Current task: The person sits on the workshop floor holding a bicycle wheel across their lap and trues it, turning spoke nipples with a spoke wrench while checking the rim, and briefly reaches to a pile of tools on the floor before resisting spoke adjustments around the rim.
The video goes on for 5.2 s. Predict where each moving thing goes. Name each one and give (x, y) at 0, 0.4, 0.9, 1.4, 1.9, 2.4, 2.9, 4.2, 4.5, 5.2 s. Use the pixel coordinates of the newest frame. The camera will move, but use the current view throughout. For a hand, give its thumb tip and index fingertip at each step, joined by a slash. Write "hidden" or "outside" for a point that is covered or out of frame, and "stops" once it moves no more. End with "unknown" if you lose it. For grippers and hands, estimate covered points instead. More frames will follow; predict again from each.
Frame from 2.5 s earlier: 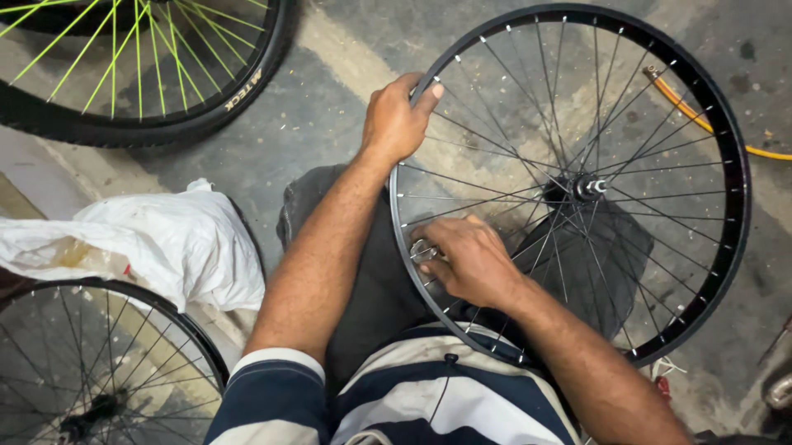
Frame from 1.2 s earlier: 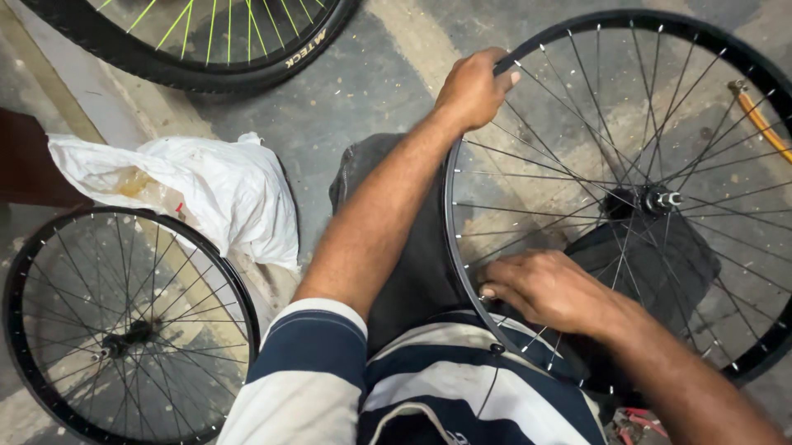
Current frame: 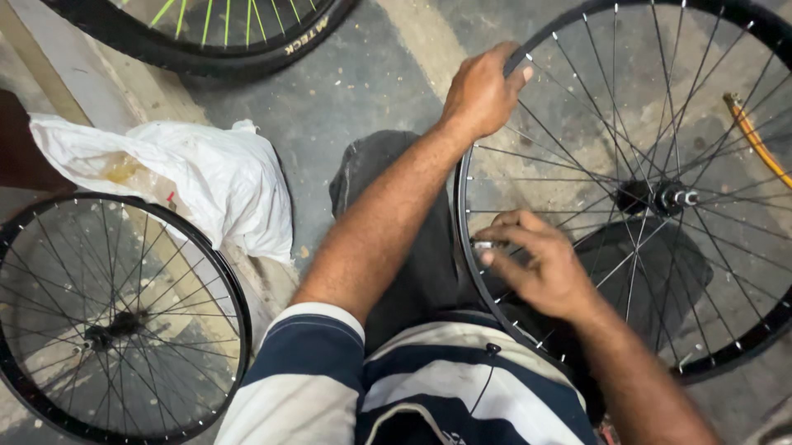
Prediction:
small round silver spoke wrench: (483, 248) (482, 243) (484, 243) (486, 242) (485, 253) (495, 232) (473, 236) stops
left hand: (529, 70)/(517, 46) (528, 71)/(519, 49) (529, 73)/(517, 49) (530, 71)/(519, 45) (544, 56)/(524, 40) (519, 69)/(507, 59) (520, 72)/(508, 65) (522, 72)/(513, 62) stops
right hand: (488, 260)/(485, 235) (486, 255)/(487, 229) (493, 263)/(493, 249) (486, 258)/(488, 228) (488, 276)/(490, 259) (500, 254)/(499, 237) (479, 248)/(485, 236) (484, 237)/(495, 229) (476, 254)/(477, 234) (479, 250)/(478, 224)

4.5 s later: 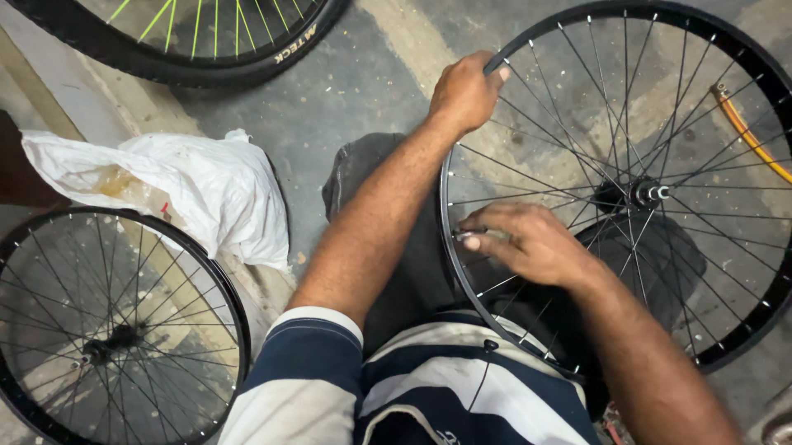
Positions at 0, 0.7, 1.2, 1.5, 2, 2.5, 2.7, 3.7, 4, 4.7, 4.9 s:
black bicycle wheel without tire: (625, 193) (626, 191) (628, 193) (615, 200) (632, 178) stops
small round silver spoke wrench: (467, 232) (467, 230) (468, 233) (463, 268) (480, 216) (473, 221) stops
right hand: (467, 251)/(468, 231) (471, 247)/(468, 221) (466, 252)/(473, 235) (478, 290)/(477, 278) (480, 236)/(483, 216) (470, 233)/(480, 203) (470, 240)/(468, 209) (469, 233)/(483, 206) (468, 234)/(477, 210) (467, 241)/(465, 203) (475, 233)/(478, 221)

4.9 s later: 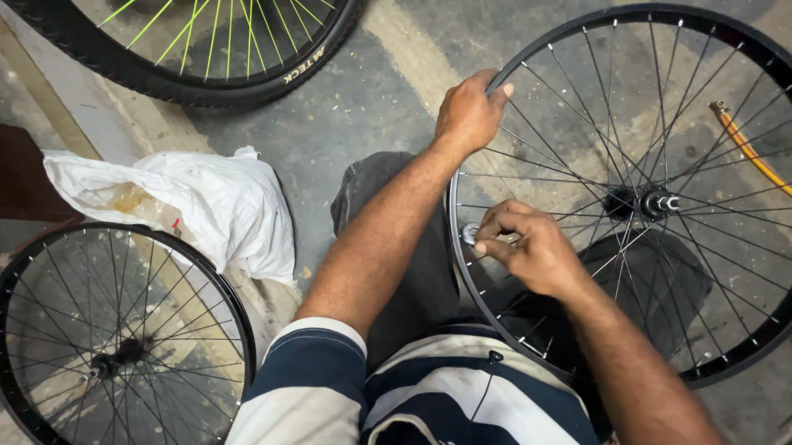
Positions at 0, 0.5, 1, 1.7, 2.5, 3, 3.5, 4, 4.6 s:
small round silver spoke wrench: (473, 234) (473, 233) (479, 273) (474, 216) stops
right hand: (480, 249)/(482, 238) (474, 253)/(476, 218) (481, 276)/(488, 269) (470, 213)/(473, 208) (483, 235)/(483, 221) (475, 240)/(479, 216) (464, 240)/(464, 207) (475, 229)/(492, 205) (476, 234)/(484, 216)

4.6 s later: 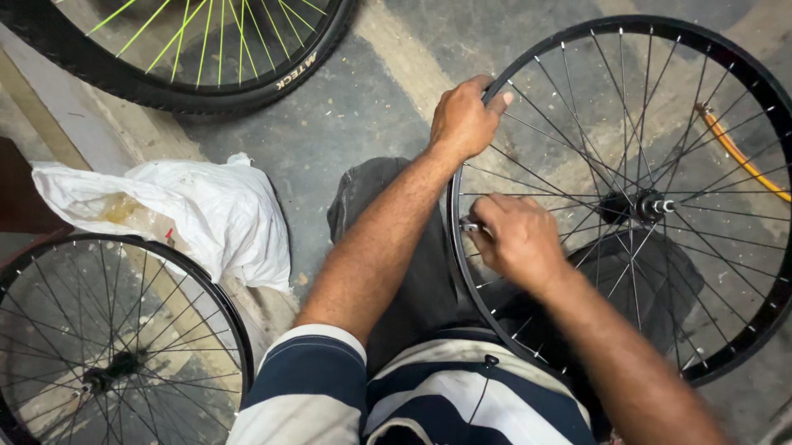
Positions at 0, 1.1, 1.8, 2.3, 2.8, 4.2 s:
black bicycle wheel without tire: (629, 205) (624, 189) stops
left hand: (509, 96)/(494, 87) (492, 88)/(477, 74) (494, 89)/(482, 77) stops

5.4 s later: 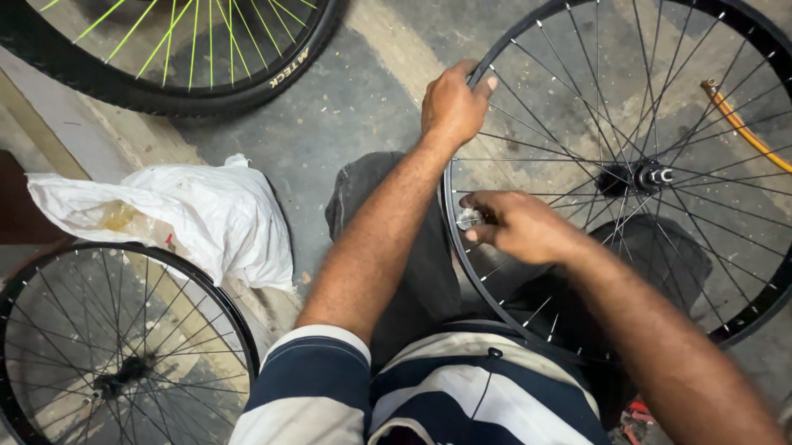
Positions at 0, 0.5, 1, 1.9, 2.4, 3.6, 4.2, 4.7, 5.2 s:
black bicycle wheel without tire: (630, 176) (632, 176) (618, 181) (621, 184) (621, 180) (624, 178) (608, 200) (624, 158) (624, 160)
small round silver spoke wrench: (469, 219) (467, 221) (497, 258) (460, 236) (472, 233) (468, 232) (466, 274) (490, 215) (476, 221)
left hand: (494, 79)/(479, 64) (494, 80)/(480, 65) (492, 70)/(477, 58) (486, 77)/(473, 64) (487, 75)/(473, 63) (493, 73)/(478, 59) (494, 71)/(477, 73) (484, 63)/(470, 57) (484, 66)/(471, 62)
right hand: (471, 238)/(466, 203) (471, 227)/(478, 216) (490, 279)/(510, 270) (469, 250)/(470, 219) (470, 240)/(486, 226) (473, 235)/(476, 223) (473, 298)/(473, 278) (494, 233)/(494, 216) (484, 242)/(480, 228)

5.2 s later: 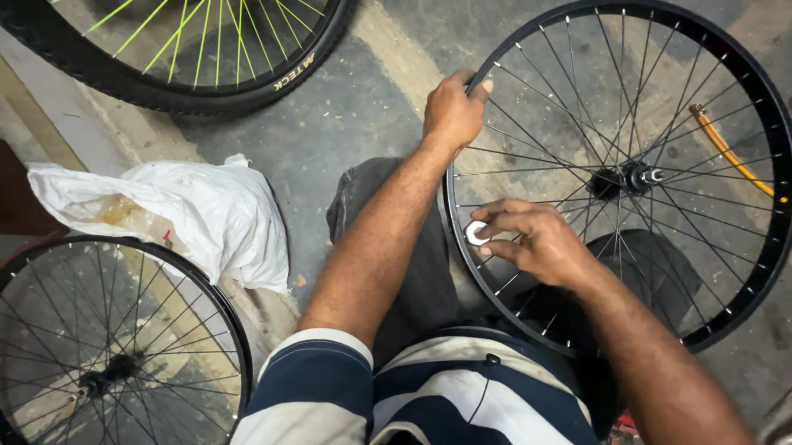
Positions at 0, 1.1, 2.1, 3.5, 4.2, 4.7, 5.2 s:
black bicycle wheel without tire: (620, 179) (615, 183) (620, 182) (621, 184) (613, 195) (624, 188) (626, 189)
small round silver spoke wrench: (476, 232) (475, 238) (477, 235) (467, 236) (469, 257) (502, 269) (469, 242)
right hand: (483, 253)/(480, 239) (479, 249)/(474, 225) (476, 262)/(468, 233) (479, 240)/(469, 213) (483, 267)/(475, 253) (504, 287)/(500, 267) (476, 250)/(474, 240)

